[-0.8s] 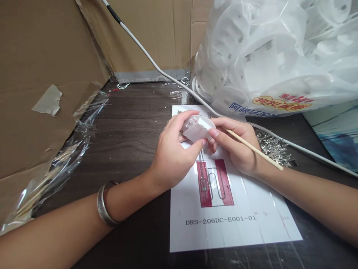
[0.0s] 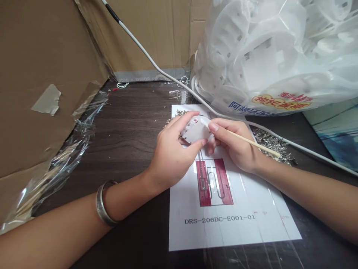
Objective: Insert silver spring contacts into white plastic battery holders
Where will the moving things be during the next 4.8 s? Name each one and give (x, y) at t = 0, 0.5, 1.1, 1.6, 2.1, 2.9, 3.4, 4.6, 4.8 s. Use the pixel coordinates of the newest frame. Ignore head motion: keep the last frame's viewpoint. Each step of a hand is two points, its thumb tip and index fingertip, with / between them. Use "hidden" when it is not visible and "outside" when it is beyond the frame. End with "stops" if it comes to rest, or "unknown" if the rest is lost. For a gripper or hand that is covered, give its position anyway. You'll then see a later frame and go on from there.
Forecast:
round white plastic battery holder: (196, 130) (199, 131) (199, 134) (195, 126) (197, 130) (197, 131) (198, 130) (197, 130) (200, 122)
wooden chopstick: (248, 140) (251, 140) (238, 153) (248, 144) (248, 149) (247, 149) (248, 148) (249, 149) (242, 147)
left hand: (202, 140)/(201, 114) (203, 142)/(206, 111) (203, 142)/(206, 121) (209, 135)/(193, 114) (204, 123)/(194, 120) (204, 125)/(195, 123) (204, 126)/(195, 120) (203, 124)/(194, 119) (201, 124)/(192, 109)
right hand: (206, 124)/(207, 142) (205, 126)/(210, 146) (198, 131)/(207, 146) (207, 126)/(200, 128) (205, 130)/(200, 130) (200, 133)/(203, 134) (207, 130)/(201, 130) (204, 130)/(198, 130) (204, 131)/(202, 125)

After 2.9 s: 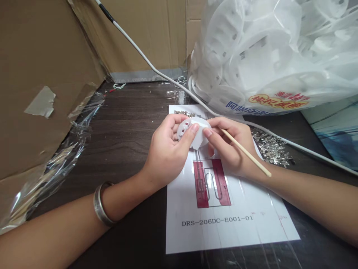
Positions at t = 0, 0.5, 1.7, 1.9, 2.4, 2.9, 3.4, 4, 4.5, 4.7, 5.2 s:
round white plastic battery holder: (194, 132) (195, 130) (194, 131) (196, 122) (196, 113) (199, 115) (201, 124) (205, 135) (203, 130) (203, 137) (207, 140)
wooden chopstick: (244, 150) (245, 149) (246, 150) (239, 148) (244, 145) (250, 145) (248, 145) (242, 141) (240, 140) (238, 140) (236, 141)
left hand: (201, 125)/(192, 124) (201, 127)/(191, 120) (200, 125)/(191, 120) (197, 125)/(188, 110) (192, 124)/(191, 116) (203, 129)/(199, 127) (209, 133)/(198, 129) (204, 138)/(200, 124) (206, 135)/(199, 127) (205, 140)/(200, 122) (194, 124)/(199, 119)
right hand: (197, 134)/(200, 135) (204, 131)/(198, 131) (201, 131)/(195, 130) (201, 132)/(199, 125) (210, 134)/(211, 103) (207, 124)/(206, 115) (205, 126)/(204, 119) (202, 133)/(205, 124) (202, 129)/(204, 124) (200, 136)/(207, 126) (197, 142)/(209, 126)

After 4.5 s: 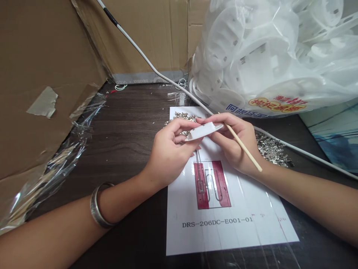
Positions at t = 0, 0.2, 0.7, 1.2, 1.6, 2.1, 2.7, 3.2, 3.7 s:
round white plastic battery holder: (204, 132) (204, 139) (208, 142) (200, 150) (199, 127) (195, 135) (183, 124) (185, 124) (193, 133)
wooden chopstick: (240, 142) (238, 142) (236, 144) (234, 146) (243, 148) (242, 143) (240, 142) (240, 142) (247, 149)
left hand: (207, 137)/(200, 129) (205, 142)/(201, 124) (196, 126)/(200, 121) (203, 130)/(194, 127) (187, 112)/(196, 126) (190, 117)/(199, 126) (196, 122)/(182, 120) (176, 108)/(188, 117) (179, 112)/(204, 116)
right hand: (203, 131)/(205, 126) (201, 138)/(208, 128) (198, 143)/(210, 128) (201, 138)/(203, 135) (200, 132)/(207, 137) (204, 124)/(205, 129) (203, 128)/(203, 127) (202, 131)/(204, 127) (206, 132)/(201, 130)

